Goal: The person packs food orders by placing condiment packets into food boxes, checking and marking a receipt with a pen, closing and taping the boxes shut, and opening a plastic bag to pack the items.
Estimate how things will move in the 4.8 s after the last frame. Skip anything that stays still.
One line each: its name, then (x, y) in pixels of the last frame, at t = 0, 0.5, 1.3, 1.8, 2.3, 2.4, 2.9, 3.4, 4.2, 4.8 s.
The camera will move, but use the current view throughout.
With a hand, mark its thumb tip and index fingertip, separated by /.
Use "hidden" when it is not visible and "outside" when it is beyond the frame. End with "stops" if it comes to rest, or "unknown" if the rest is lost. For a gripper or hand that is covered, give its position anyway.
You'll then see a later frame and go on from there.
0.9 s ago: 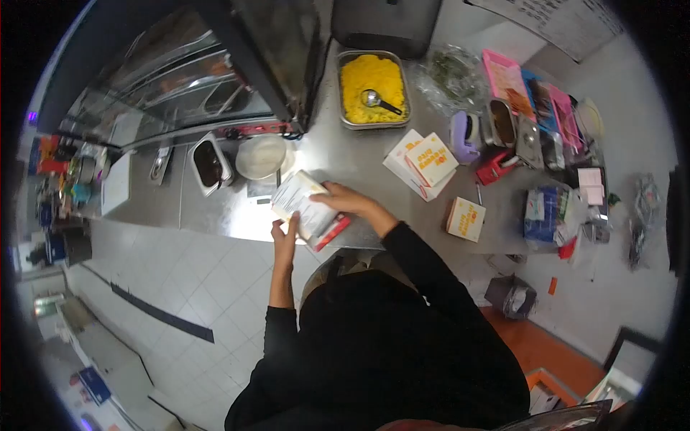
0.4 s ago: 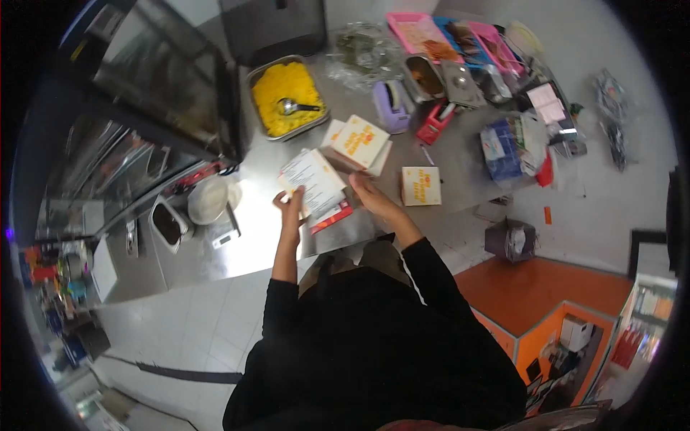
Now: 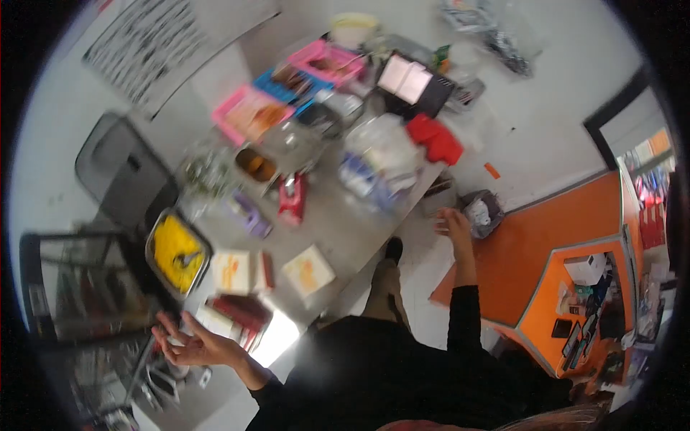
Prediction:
large clear plastic bag: hidden (471, 127) (488, 112) (480, 132) (482, 122) (488, 120) (552, 146) (475, 301) (352, 354) (316, 333)
left hand: (184, 314)/(163, 332) (490, 176)/(490, 166) (484, 128)/(479, 129) (481, 135)/(475, 121) (462, 134)/(458, 119) (462, 134)/(458, 117) (527, 154)/(530, 148) (419, 311)/(400, 293) (370, 358)/(371, 354) (307, 328)/(314, 325)
right hand: (446, 212)/(440, 210) (480, 134)/(482, 138) (489, 117)/(491, 112) (474, 128)/(470, 122) (494, 102)/(493, 103) (518, 99)/(515, 100) (582, 164)/(574, 154) (523, 247)/(513, 230) (382, 366)/(361, 349) (353, 324)/(341, 315)

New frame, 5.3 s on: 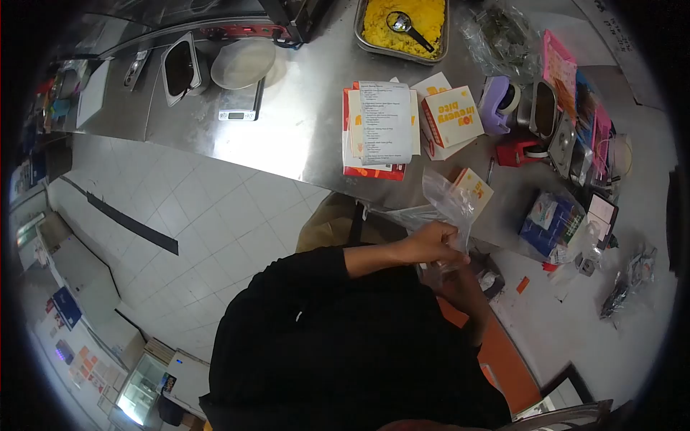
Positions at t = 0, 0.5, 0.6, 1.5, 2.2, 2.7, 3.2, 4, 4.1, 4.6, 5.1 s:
large clear plastic bag: (442, 221) (507, 262) (509, 242) (525, 338) (564, 276) (548, 255) (553, 247) (557, 234) (556, 234) (564, 236) (560, 244)
small plastic pouch with white contents: (579, 168) (579, 168) (579, 168) (579, 168) (579, 168) (581, 166) (633, 219) (584, 169) (588, 169) (635, 227) (610, 197)
left hand: (465, 258)/(452, 258) (458, 236)/(458, 219) (471, 225)/(471, 206) (507, 306)/(535, 304) (520, 212)/(529, 191) (553, 232)/(545, 223) (561, 208)/(558, 207) (563, 219)/(552, 206) (562, 216)/(551, 204) (572, 213)/(565, 203) (561, 229)/(556, 210)
right hand: (437, 282)/(442, 272) (558, 303)/(568, 300) (551, 289)/(557, 279) (565, 370)/(582, 366) (593, 312)/(592, 302) (585, 164)/(585, 167) (634, 225)/(636, 227) (588, 165)/(598, 162) (594, 170)/(601, 167) (632, 236)/(633, 227) (618, 190)/(620, 188)

